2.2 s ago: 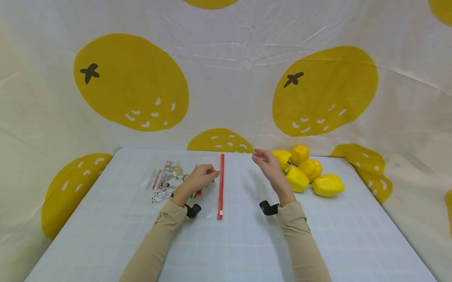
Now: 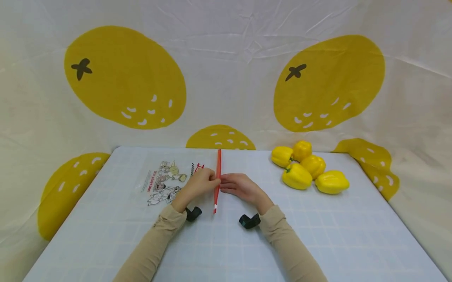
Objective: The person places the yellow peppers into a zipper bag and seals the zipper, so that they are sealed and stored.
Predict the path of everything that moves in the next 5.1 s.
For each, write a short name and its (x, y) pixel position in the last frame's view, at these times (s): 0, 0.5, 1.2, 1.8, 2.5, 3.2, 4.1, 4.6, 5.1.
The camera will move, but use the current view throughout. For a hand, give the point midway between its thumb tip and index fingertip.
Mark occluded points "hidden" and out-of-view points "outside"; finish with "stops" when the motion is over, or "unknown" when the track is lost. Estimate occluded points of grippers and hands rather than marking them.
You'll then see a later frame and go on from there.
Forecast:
clear printed zipper bag with red zip: (177, 183) (179, 183) (181, 175) (181, 175) (183, 171) (181, 174) stops
yellow bell pepper: (297, 177) (297, 177) (297, 177) (297, 177) (297, 177) (297, 177) (295, 177) (291, 176) (280, 156)
left hand: (214, 185) (219, 184) (210, 185) (214, 195) (211, 191) (215, 187) stops
right hand: (221, 180) (218, 187) (222, 183) (220, 184) (221, 185) (247, 163) (290, 172) (289, 168) (285, 147)

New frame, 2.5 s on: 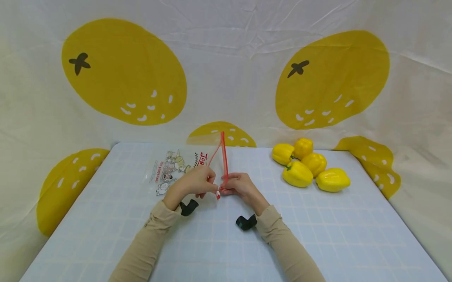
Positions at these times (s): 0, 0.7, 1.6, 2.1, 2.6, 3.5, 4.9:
yellow bell pepper: (297, 174) (297, 174) (296, 175) (292, 174) (281, 154) (228, 163) (220, 168)
left hand: (211, 189) (215, 185) (216, 186) (216, 187) (216, 187) (219, 184) (220, 188)
right hand: (222, 183) (247, 161) (291, 170) (290, 166) (286, 145) (231, 159) (223, 165)

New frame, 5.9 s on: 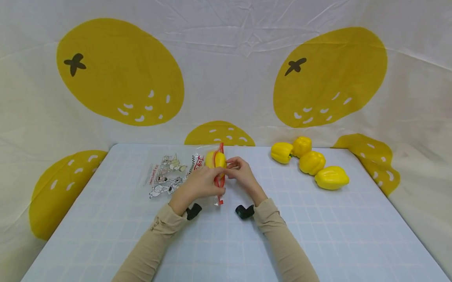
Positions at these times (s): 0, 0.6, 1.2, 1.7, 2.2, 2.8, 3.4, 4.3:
yellow bell pepper: (215, 163) (215, 165) (211, 164) (206, 164) (198, 166) stops
yellow bell pepper: (282, 152) (282, 152) (282, 152) (282, 152) (282, 152) (280, 152) (276, 157) (262, 150)
right hand: (224, 167) (223, 170) (221, 170) (220, 169) (257, 147) (281, 149) (275, 157) (264, 146)

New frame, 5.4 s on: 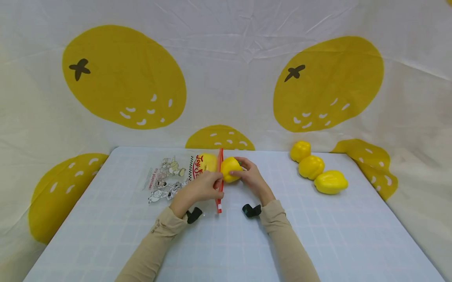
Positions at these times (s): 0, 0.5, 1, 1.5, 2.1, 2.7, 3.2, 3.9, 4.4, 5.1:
yellow bell pepper: (230, 169) (226, 170) (221, 166) (219, 167) (217, 168) (216, 167) (216, 169) (211, 167) (212, 169) (226, 164)
right hand: (231, 166) (228, 167) (225, 165) (226, 166) (225, 169) (224, 169) (228, 167) (222, 171) (223, 172) (226, 169)

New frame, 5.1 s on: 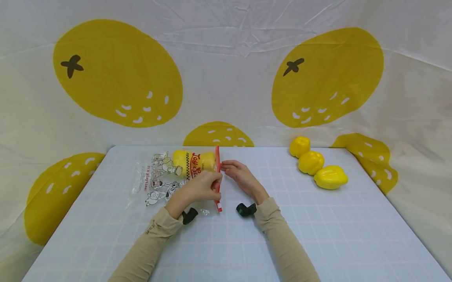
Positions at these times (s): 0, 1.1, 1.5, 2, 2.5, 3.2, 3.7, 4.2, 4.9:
clear printed zipper bag with red zip: (176, 178) (188, 175) (192, 173) stops
yellow bell pepper: (311, 162) (311, 162) (311, 162) (311, 162) (309, 162) (297, 163) (283, 165) (277, 152) (245, 166)
left hand: (216, 193) (228, 195) (232, 196) (234, 195) (234, 195) (233, 195) (233, 195) (233, 195) (234, 192)
right hand: (224, 166) (230, 157) (235, 156) (277, 144) (316, 151) (297, 161) (282, 165) (274, 153) (244, 168)

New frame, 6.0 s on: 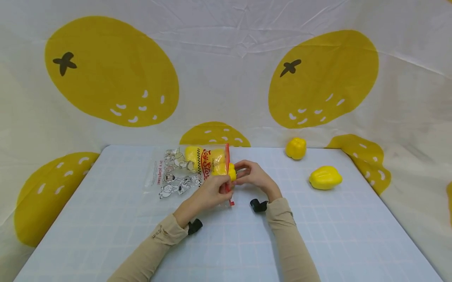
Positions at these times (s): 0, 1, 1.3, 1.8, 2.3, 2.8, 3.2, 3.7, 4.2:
long yellow bell pepper: (325, 178) (325, 178) (325, 178) (325, 178) (325, 178) (325, 179) (324, 179) (314, 169) (285, 152)
right hand: (232, 175) (228, 177) (240, 170) (314, 147) (345, 161) (328, 171) (326, 174) (315, 164) (285, 147)

